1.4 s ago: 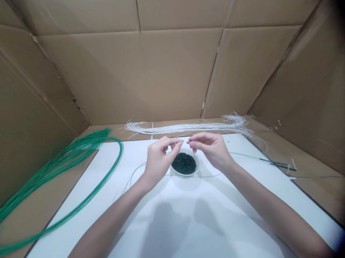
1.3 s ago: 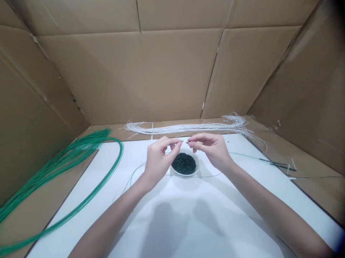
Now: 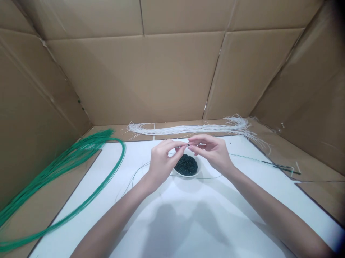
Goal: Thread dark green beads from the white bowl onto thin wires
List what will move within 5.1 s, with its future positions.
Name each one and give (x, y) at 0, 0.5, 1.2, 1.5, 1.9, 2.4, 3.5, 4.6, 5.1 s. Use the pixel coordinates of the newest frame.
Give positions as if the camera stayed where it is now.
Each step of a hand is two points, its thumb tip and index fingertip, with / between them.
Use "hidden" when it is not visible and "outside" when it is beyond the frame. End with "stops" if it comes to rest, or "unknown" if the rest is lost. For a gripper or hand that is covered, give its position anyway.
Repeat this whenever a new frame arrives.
left hand: (183, 148)/(187, 147) (183, 149)/(188, 148) (180, 146)/(182, 150) (183, 148)/(185, 149) (175, 152)/(177, 152) (176, 144)/(179, 149) (178, 142)/(179, 145) (182, 147)/(184, 149) (183, 149)/(185, 150)
right hand: (190, 149)/(188, 142) (189, 149)/(188, 145) (188, 148)/(187, 148) (188, 148)/(187, 150) (190, 146)/(190, 148) (185, 156)/(185, 143) (188, 145)/(183, 144) (189, 148)/(183, 146) (188, 148)/(185, 148)

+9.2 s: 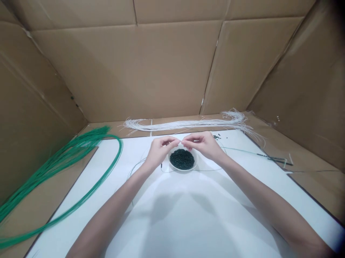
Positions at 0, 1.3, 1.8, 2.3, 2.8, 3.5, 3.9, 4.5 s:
right hand: (184, 143)/(182, 146) (188, 138)/(183, 138) (188, 141)/(185, 140) (187, 142)/(185, 141) (187, 140)/(184, 140) (185, 142)/(182, 142) stops

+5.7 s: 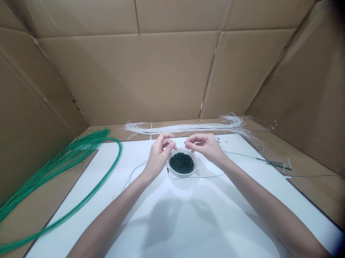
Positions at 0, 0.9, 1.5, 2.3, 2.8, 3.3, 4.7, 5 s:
left hand: (175, 143)/(175, 139) (170, 143)/(171, 145) (167, 138)/(167, 140) (174, 139)/(174, 142) (178, 143)/(178, 143) (178, 143)/(179, 143) (179, 145)/(180, 144) (176, 142)/(180, 145)
right hand: (185, 145)/(186, 147) (180, 148)/(178, 143) (183, 162)/(179, 164) (186, 141)/(186, 144) (187, 143)/(184, 141) (186, 143)/(183, 141) stops

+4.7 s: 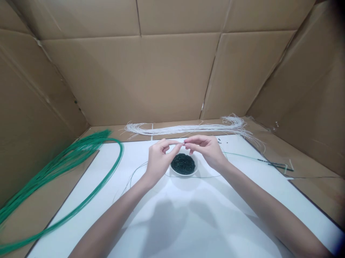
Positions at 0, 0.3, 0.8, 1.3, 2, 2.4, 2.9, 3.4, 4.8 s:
left hand: (180, 146)/(181, 145) (177, 143)/(181, 146) (180, 144)/(178, 146) (180, 145)/(179, 148) (181, 146)/(181, 148) (180, 147)/(182, 148) (181, 149)/(183, 155) (182, 152)/(181, 155) (180, 149)/(178, 154)
right hand: (186, 146)/(185, 142) (186, 146)/(185, 143) (187, 146)/(186, 139) (187, 145)/(186, 139) (187, 145)/(185, 139) (187, 145)/(185, 139) (183, 149)/(184, 147) (183, 153)/(180, 147) (188, 144)/(185, 142)

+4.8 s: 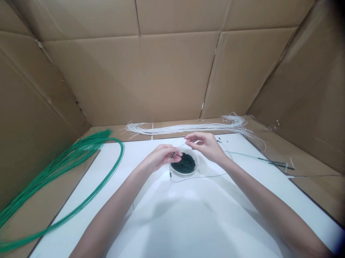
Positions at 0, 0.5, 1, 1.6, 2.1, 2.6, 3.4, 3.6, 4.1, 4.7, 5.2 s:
thin green beading wire: (207, 176) (210, 179) (205, 179) (196, 180) (201, 177) (201, 179) (201, 176) stops
left hand: (180, 149)/(178, 153) (179, 149)/(178, 161) (176, 150)/(176, 152) (170, 151)/(171, 152) (172, 152)/(174, 154) (174, 152)/(175, 155) (178, 152)/(178, 154) (177, 152)/(178, 154) (176, 153)/(177, 154) (176, 156)/(179, 155) (177, 156)/(179, 156)
right hand: (188, 143)/(185, 141) (191, 139)/(189, 137) (183, 150)/(179, 145) (182, 162)/(180, 166) (182, 153)/(180, 155) (182, 153)/(179, 152) (185, 151)/(178, 150) (185, 151)/(179, 150) (184, 152)/(179, 151) (185, 151)/(179, 152) (185, 152)/(184, 152)

